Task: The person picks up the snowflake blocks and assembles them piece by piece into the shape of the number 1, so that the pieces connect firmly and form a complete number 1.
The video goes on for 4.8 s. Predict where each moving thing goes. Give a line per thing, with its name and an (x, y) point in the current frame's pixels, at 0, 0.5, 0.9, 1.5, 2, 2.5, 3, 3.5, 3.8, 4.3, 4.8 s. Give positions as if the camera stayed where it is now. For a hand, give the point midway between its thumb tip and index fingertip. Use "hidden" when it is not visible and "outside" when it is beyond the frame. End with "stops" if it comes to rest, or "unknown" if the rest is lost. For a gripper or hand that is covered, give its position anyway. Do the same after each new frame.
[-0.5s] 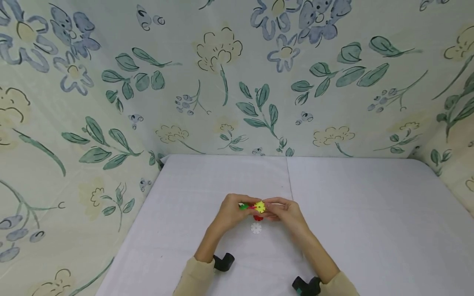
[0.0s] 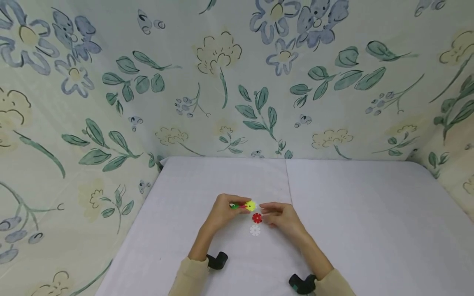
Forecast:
red snowflake block: (257, 218) (257, 218) (256, 218) (259, 217) (260, 210) (261, 206) (261, 205) (261, 203) (262, 202) (261, 201) (258, 203)
right hand: (266, 213) (260, 217) (260, 219) (261, 218) (264, 211) (265, 208) (265, 207) (266, 204) (265, 203) stops

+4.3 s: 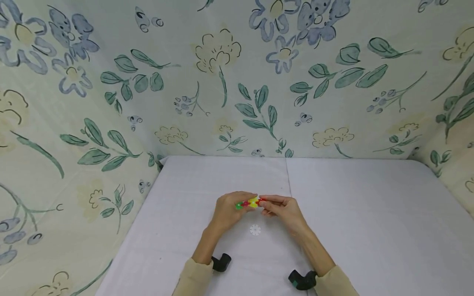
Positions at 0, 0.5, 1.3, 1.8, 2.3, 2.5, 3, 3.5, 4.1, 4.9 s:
multicolored snowflake block chain: (238, 206) (238, 209) (228, 202) (229, 203) (233, 211) (234, 211) (235, 214) (232, 223) (240, 217) (242, 217)
yellow snowflake block: (253, 203) (252, 206) (241, 203) (241, 203) (242, 205) (242, 204) (243, 206) (249, 209) stops
red snowflake block: (261, 201) (258, 202) (248, 197) (248, 197) (249, 198) (249, 198) (251, 201) (256, 205) stops
white snowflake block: (255, 204) (255, 204) (255, 204) (255, 204) (254, 206) (256, 210) (266, 208) (267, 203) stops
left hand: (259, 204) (261, 206) (251, 198) (250, 197) (251, 197) (251, 197) (254, 197) (259, 202) stops
right hand: (265, 202) (263, 201) (260, 203) (257, 207) (257, 209) (258, 211) (270, 208) (273, 203) stops

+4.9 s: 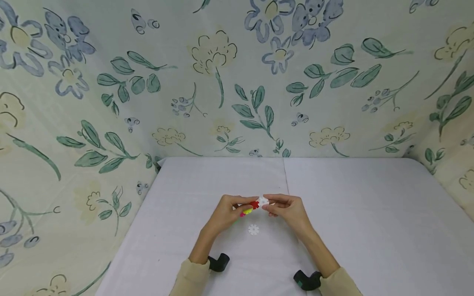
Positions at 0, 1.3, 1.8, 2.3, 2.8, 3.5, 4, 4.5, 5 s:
multicolored snowflake block chain: (240, 216) (235, 220) (233, 220) (234, 220) (239, 209) stops
right hand: (268, 203) (267, 207) (265, 207) (265, 206) (266, 205) (264, 206) (265, 216) (258, 230) (259, 232)

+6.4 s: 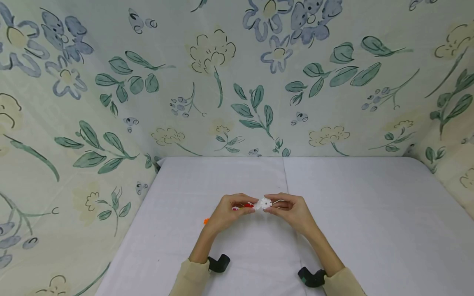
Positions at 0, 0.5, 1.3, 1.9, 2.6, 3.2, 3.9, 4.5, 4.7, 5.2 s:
multicolored snowflake block chain: (235, 209) (235, 208) (237, 215) (236, 218) (231, 218) (233, 219) (233, 218) (239, 218) (231, 223) (233, 223)

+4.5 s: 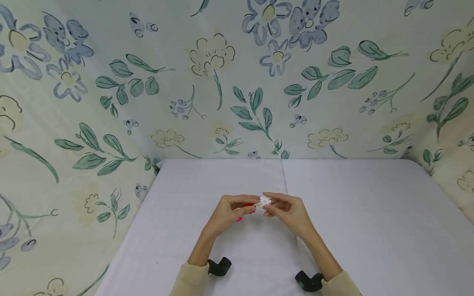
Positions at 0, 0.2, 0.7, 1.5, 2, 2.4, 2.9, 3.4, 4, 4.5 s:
multicolored snowflake block chain: (238, 220) (230, 225) (232, 225) (241, 235) (246, 237) (249, 232) (255, 228) (260, 229) stops
yellow snowflake block: hidden hidden (250, 211) (255, 213) (255, 211) (254, 205) (258, 203) stops
red snowflake block: (250, 208) (253, 207) (255, 207) (259, 207) (257, 205) (255, 198) (259, 196) stops
white snowflake block: (257, 205) (260, 204) (262, 203) (264, 202) (260, 197) (257, 191) (259, 189) (260, 192) stops
white snowflake block: (265, 201) (266, 200) (269, 200) (269, 196) (262, 190) (258, 185) (260, 182) (260, 186) stops
left hand: (261, 206) (257, 204) (251, 208) (255, 212) (256, 210) (254, 205) (258, 204) (260, 205) stops

